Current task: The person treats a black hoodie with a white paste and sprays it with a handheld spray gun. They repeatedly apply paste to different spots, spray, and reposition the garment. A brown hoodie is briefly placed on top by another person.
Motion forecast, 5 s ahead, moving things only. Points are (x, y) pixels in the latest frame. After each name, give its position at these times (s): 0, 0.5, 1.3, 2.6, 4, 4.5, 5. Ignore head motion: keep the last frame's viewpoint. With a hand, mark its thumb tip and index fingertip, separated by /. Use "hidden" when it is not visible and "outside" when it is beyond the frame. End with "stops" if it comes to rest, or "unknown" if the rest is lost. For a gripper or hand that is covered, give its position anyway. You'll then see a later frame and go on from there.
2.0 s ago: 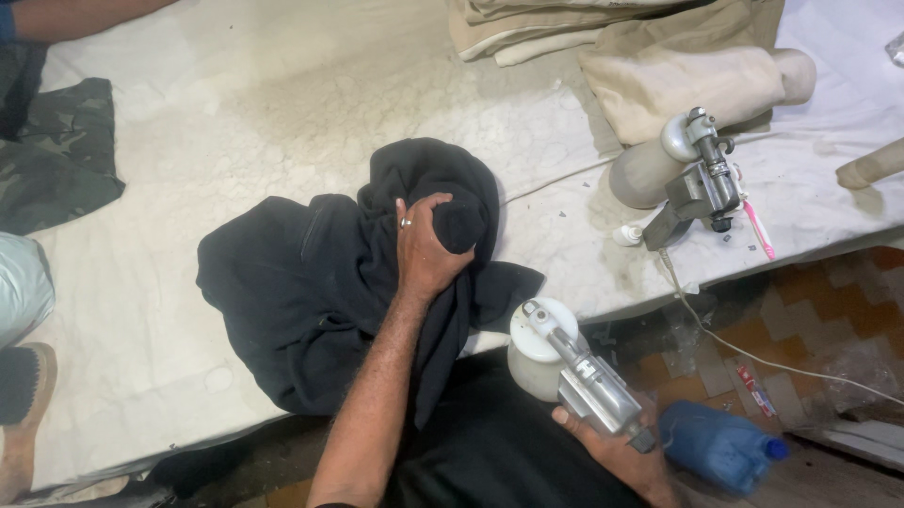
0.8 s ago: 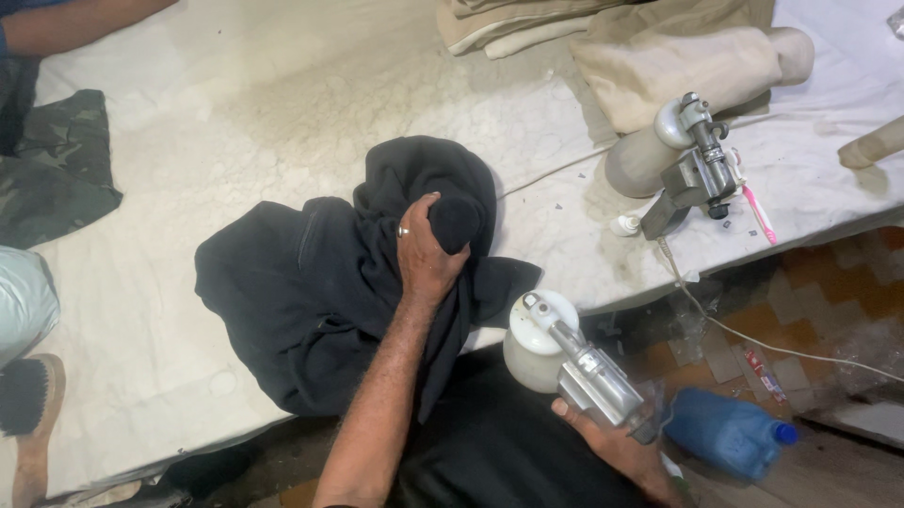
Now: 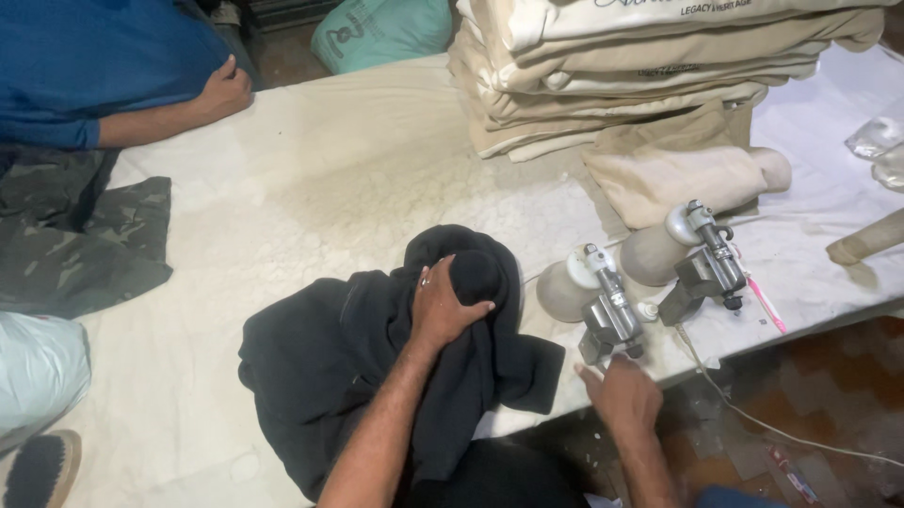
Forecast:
left hand: (489, 307)/(447, 256) (492, 319)/(456, 269) (457, 341)/(459, 323) (493, 383)/(480, 368) (455, 314)/(458, 262) (503, 288)/(473, 245) (498, 293)/(467, 254)
right hand: (570, 357)/(597, 364) (473, 251)/(502, 219) (490, 237)/(495, 246) (490, 263)/(503, 252) (499, 304)/(504, 289) (490, 312)/(497, 300) (649, 344)/(678, 332)

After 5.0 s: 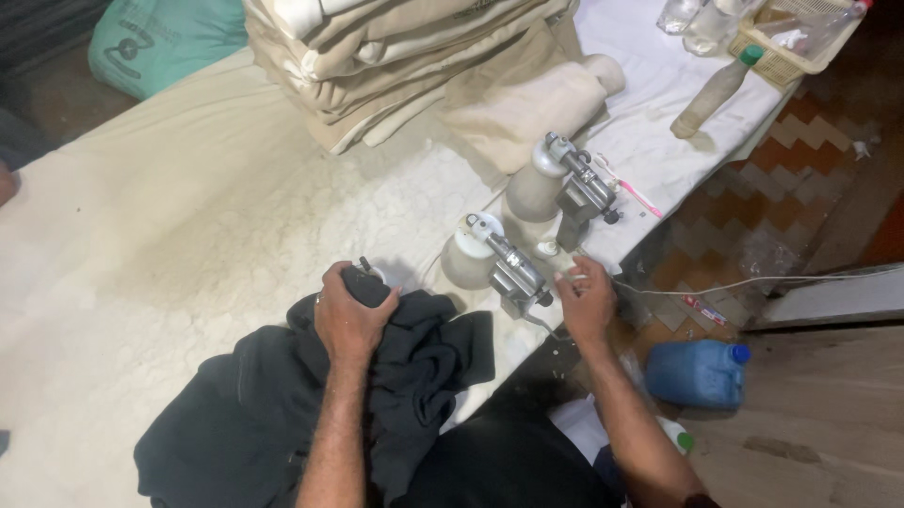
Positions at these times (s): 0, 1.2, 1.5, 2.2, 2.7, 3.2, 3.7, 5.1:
black hoodie: (304, 402) (301, 427) (302, 425) (301, 427) (301, 428) (301, 426) (306, 420) (307, 416)
white paste tube: (547, 248) (402, 285) (400, 286) (391, 289) (390, 292) (391, 294) (526, 266) hidden
right hand: (553, 276)/(572, 255) (399, 292)/(394, 270) (398, 293)/(392, 270) (392, 295)/(386, 272) (391, 296)/(384, 273) (392, 298)/(385, 276) (522, 279)/(522, 258) (530, 269)/(541, 241)

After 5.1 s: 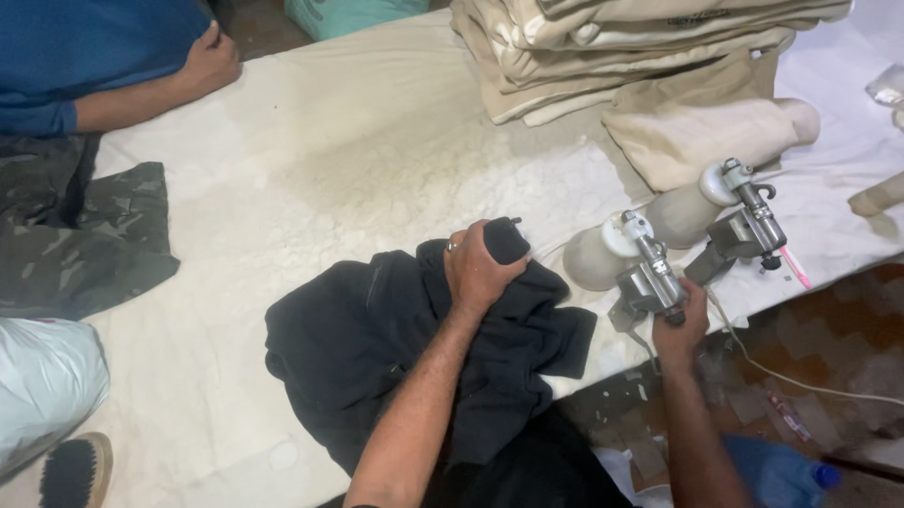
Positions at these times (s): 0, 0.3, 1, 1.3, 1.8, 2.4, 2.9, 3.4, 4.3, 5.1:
black hoodie: (403, 346) (408, 352) (408, 356) (408, 355) (410, 354) (410, 345) (426, 335) (416, 350) (396, 350) (327, 374)
spray gun with white lid: (629, 268) (629, 266) (639, 367) (640, 382) (646, 385) (605, 244) stops
open plastic jar: hidden hidden hidden (511, 244) hidden hidden hidden (501, 261) stops
left hand: (527, 258)/(490, 224) (523, 262)/(486, 223) (522, 278)/(495, 236) (541, 285)/(509, 245) (532, 282)/(505, 242) (522, 278)/(459, 217) (341, 290)/(296, 271) (309, 279)/(310, 276) (426, 375)/(415, 340) (264, 408)/(246, 388)
right hand: (653, 291)/(678, 268) (614, 322)/(636, 296) (626, 416)/(635, 393) (623, 430)/(636, 405) (625, 430)/(637, 406) (578, 268)/(587, 268) (575, 321)/(571, 300) (534, 306)/(527, 279) (498, 341)/(497, 323) (488, 339)/(463, 333)

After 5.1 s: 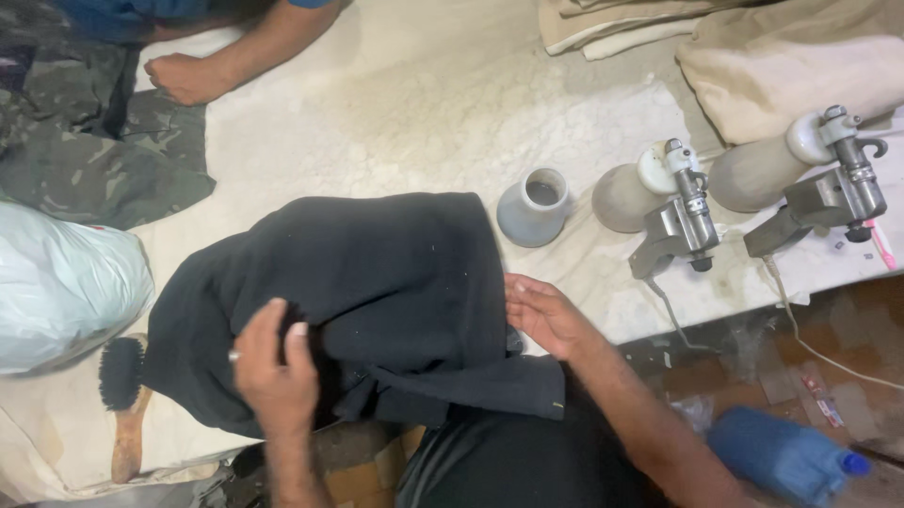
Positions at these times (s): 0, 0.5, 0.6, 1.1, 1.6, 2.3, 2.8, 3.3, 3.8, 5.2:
black hoodie: (353, 303) (346, 306) (341, 308) (306, 319) (320, 303) (323, 301) (328, 299) (319, 280) (366, 281) (363, 301)
white paste tube: (718, 230) (718, 230) (718, 230) (718, 230) (718, 230) (718, 230) (718, 230) (718, 230) (718, 230) (674, 262)
left hand: (291, 329)/(275, 308) (432, 370)/(422, 348) (425, 365)/(420, 354) (90, 359)/(102, 356) (306, 412)/(282, 405) (434, 251)/(455, 232) (449, 248)/(444, 241) (164, 81)/(169, 76) (520, 140)/(515, 132) (554, 210)/(517, 171)
right hand: (518, 287)/(492, 279) (495, 237)/(479, 226) (497, 256)/(480, 242) (472, 236)/(450, 239) (466, 348)/(453, 332) (504, 335)/(482, 323) (473, 353)/(467, 322) (443, 338)/(423, 335) (580, 259)/(570, 249) (650, 273)/(663, 244)

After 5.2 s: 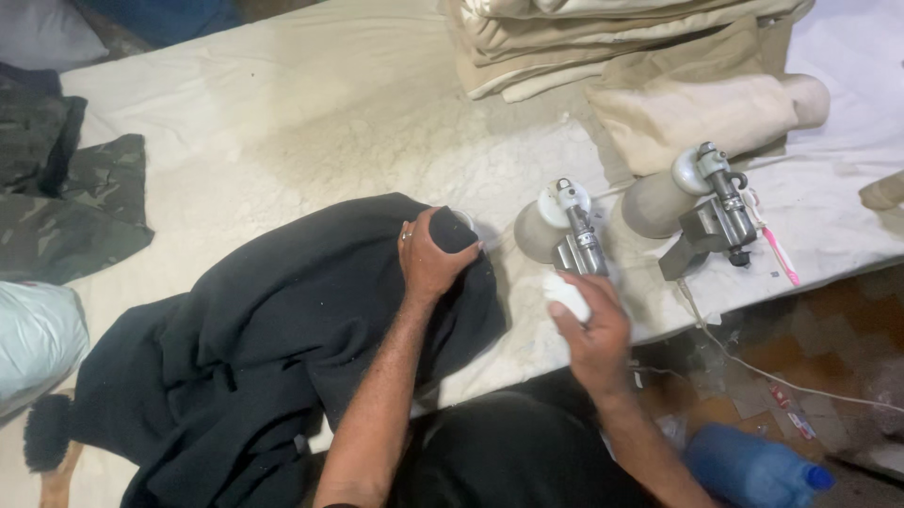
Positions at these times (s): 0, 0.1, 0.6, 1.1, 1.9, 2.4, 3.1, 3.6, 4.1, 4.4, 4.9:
spray gun with white lid: (565, 230) (565, 230) (565, 230) (565, 230) (565, 230) (565, 230) (560, 236) (581, 349) (567, 399) (570, 397) (576, 397)
white paste tube: (566, 296) (517, 280) (497, 264) (495, 272) (658, 279) (630, 268) stops
left hand: (478, 246)/(441, 211) (480, 251)/(444, 214) (492, 267)/(461, 227) (494, 268)/(461, 228) (478, 247)/(443, 207) (475, 243)/(435, 211) (468, 250)/(430, 216) (480, 268)/(450, 220) (501, 284)/(476, 243) stops
right hand: (554, 306)/(565, 277) (506, 292)/(517, 263) (491, 268)/(497, 249) (490, 275)/(493, 255) (645, 281)/(662, 263) (620, 284)/(643, 265) (530, 268)/(549, 251) (566, 386)/(567, 363) (545, 447)/(574, 418) (549, 446)/(578, 420) (553, 445)/(576, 421)

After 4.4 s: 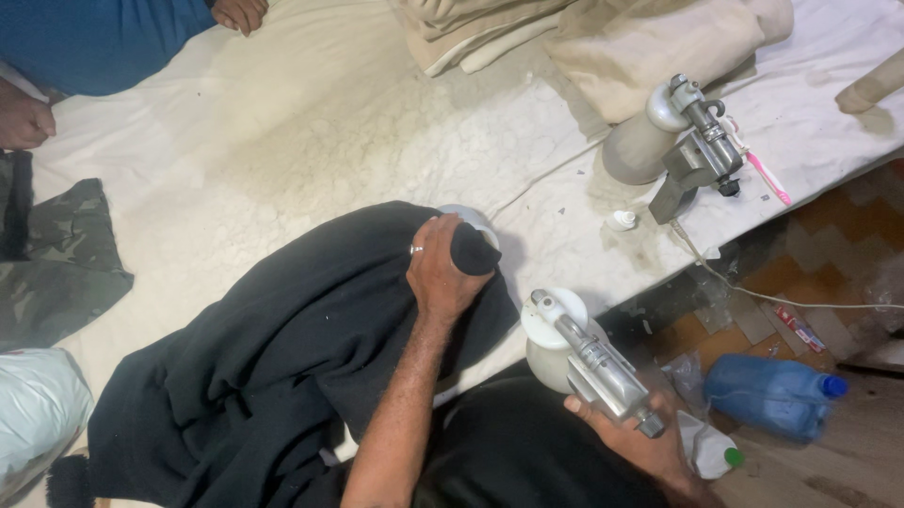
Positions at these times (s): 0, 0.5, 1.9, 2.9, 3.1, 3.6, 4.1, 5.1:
black hoodie: (290, 350) (293, 349) (273, 343) (285, 333) (277, 343) (263, 354) (256, 351) (263, 357)
spray gun with white lid: (582, 356) (587, 354) (558, 223) stops
white paste tube: (623, 219) (623, 219) (623, 219) (623, 219) (639, 212) (483, 217) (462, 222) (463, 211)
left hand: (491, 260)/(457, 219) (490, 260)/(457, 221) (396, 171)/(382, 160) (465, 231)/(424, 195) (463, 232)/(423, 197) (467, 229)/(434, 194) (472, 232)/(439, 196) (475, 229)/(440, 199)
right hand: (571, 407)/(594, 376) (575, 405)/(593, 377) (474, 256)/(477, 250) (620, 243)/(658, 209) (617, 212)/(630, 201) (485, 225)/(489, 201) (472, 227)/(471, 203) (475, 217)/(474, 194)

